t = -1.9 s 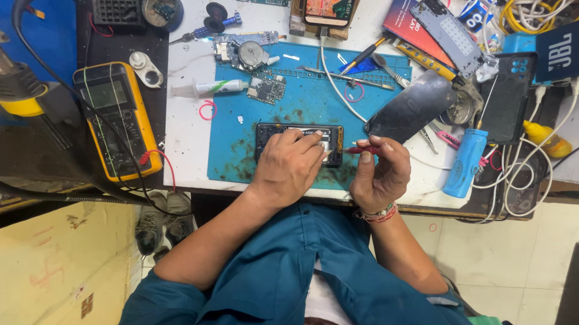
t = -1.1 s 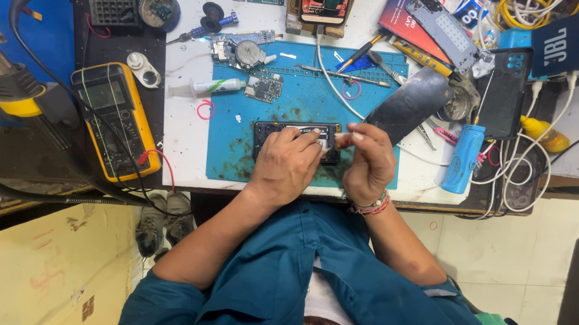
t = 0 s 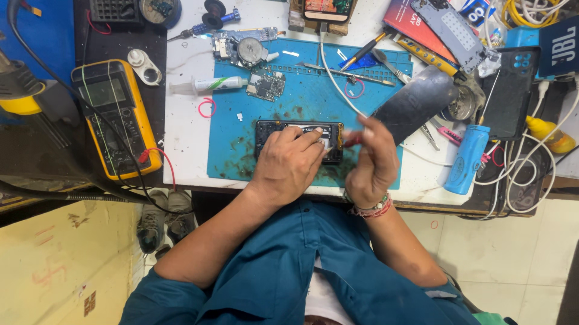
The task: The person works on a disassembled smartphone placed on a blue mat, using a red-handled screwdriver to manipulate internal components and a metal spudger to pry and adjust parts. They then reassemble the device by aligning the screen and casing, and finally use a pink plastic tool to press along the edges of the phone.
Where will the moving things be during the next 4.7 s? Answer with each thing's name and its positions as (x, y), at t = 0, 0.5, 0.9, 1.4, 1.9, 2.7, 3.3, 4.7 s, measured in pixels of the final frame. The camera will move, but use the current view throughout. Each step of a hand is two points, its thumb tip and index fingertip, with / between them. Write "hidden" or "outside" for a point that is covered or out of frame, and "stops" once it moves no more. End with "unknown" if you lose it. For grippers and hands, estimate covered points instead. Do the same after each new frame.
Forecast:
red precision screwdriver: (354, 139) (359, 138) (380, 147) (365, 159) (348, 163) (354, 153) (352, 153) (361, 137)
right hand: (365, 144)/(362, 130) (366, 138)/(376, 122) (391, 152)/(414, 137) (373, 164)/(391, 153) (343, 167)/(354, 163) (363, 157)/(364, 149) (359, 155)/(363, 147) (367, 141)/(388, 125)

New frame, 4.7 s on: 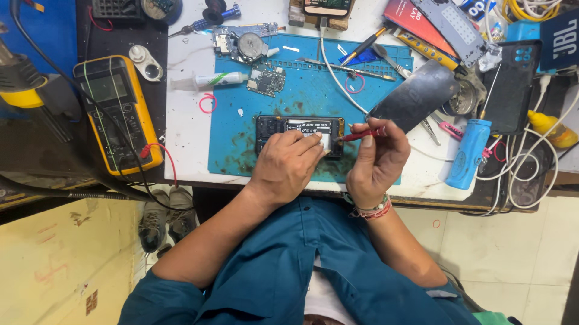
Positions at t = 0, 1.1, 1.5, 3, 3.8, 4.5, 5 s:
red precision screwdriver: (361, 135) (343, 129) (346, 131) (365, 110) (353, 117) (348, 113) (345, 109)
left hand: (324, 157)/(321, 145) (310, 133)/(314, 119) (323, 161)/(319, 153) (326, 161)/(321, 153) stops
right hand: (367, 138)/(388, 122) (347, 137)/(348, 126) (358, 138)/(355, 125) (369, 114)/(393, 94) (341, 117)/(358, 113) (341, 118)/(353, 109) (341, 113)/(348, 103)

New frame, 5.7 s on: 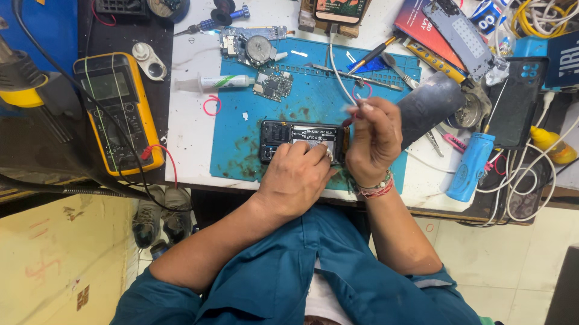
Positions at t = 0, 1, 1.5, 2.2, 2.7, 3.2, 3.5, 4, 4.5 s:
red precision screwdriver: (352, 118) (393, 143) (375, 161) (362, 159) (369, 142) (367, 144) (361, 146) (374, 139) (354, 120)
opened black smartphone with exposed battery: (304, 144) (305, 143) (306, 141) (306, 141) (306, 141) (306, 141) (306, 141) (305, 142) (327, 145)
left hand: (333, 175)/(326, 162) (318, 158)/(323, 135) (332, 173)/(332, 159) (332, 174)/(332, 158) (332, 176)/(333, 159) (331, 175)/(332, 158) (331, 174)/(332, 157) (296, 170)/(279, 112) (303, 172)/(292, 113)
right hand: (359, 115)/(362, 106) (410, 145)/(432, 125) (381, 167)/(406, 156) (376, 158)/(393, 144) (379, 141)/(395, 131) (376, 145)/(393, 136) (360, 148)/(376, 146) (379, 142)/(400, 133) (359, 124)/(383, 104)

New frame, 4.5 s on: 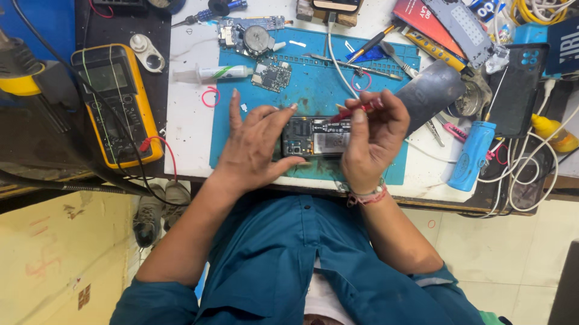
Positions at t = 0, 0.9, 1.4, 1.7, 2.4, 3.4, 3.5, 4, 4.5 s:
red precision screwdriver: (353, 111) (315, 123) (320, 109) (322, 108) (320, 108) (339, 106) (338, 111) (332, 131) (317, 127)
left hand: (302, 165)/(290, 105) (304, 164)/(289, 104) (305, 164)/(291, 104) (304, 164)/(291, 104) (305, 165)/(291, 104) (306, 150)/(299, 118) (305, 139)/(302, 127) (304, 168)/(294, 104) (305, 154)/(299, 97)
right hand: (358, 115)/(383, 94) (315, 127)/(317, 120) (322, 106)/(324, 93) (322, 107)/(324, 94) (331, 104)/(329, 89) (345, 110)/(365, 85) (350, 114)/(373, 88) (339, 134)/(358, 117) (317, 131)/(320, 120)

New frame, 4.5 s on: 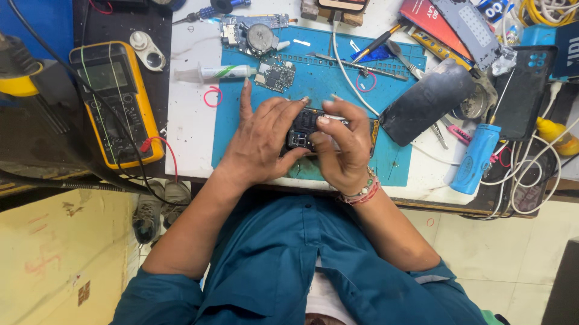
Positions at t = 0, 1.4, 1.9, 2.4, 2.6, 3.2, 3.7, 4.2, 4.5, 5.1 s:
red precision screwdriver: (320, 129) (327, 123) (329, 122) (339, 115) (350, 128) (325, 149) (323, 139) (324, 140) (326, 140) (320, 140)
left hand: (307, 155)/(302, 98) (308, 157)/(301, 95) (308, 156)/(301, 95) (305, 147)/(303, 133) (299, 133)/(299, 125) (306, 158)/(304, 106) (308, 156)/(304, 101) stops
right hand: (320, 133)/(324, 122) (337, 122)/(333, 109) (337, 123)/(339, 108) (346, 119)/(368, 93) (358, 132)/(381, 112) (326, 154)/(336, 150) (324, 143)/(327, 132) (325, 141)/(327, 134) (337, 140)/(330, 128) (326, 141)/(322, 133)

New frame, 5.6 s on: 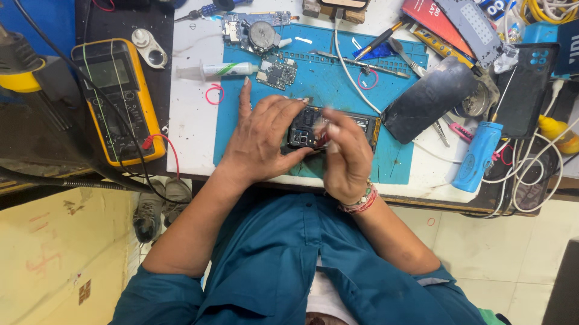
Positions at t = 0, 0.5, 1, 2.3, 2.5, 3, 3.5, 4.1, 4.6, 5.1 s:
red precision screwdriver: (324, 138) (361, 116) (315, 132) (292, 140) (289, 139) (291, 136) (287, 146) (288, 144) (291, 144) (295, 131)
left hand: (309, 154)/(304, 98) (295, 125)/(296, 120) (292, 121)/(292, 112) (290, 125)/(291, 114) (289, 125)/(291, 113) (289, 125)/(292, 114) (288, 128)/(292, 113) (291, 124)/(291, 114) (287, 129)/(292, 114) (292, 122)/(292, 115)
right hand: (335, 139)/(331, 125) (369, 119)/(392, 104) (319, 137)/(331, 118) (296, 143)/(292, 135) (289, 140)/(287, 132) (293, 135)/(288, 128) (290, 146)/(280, 143) (290, 143)/(287, 139) (290, 139)/(285, 135) (302, 137)/(300, 122)

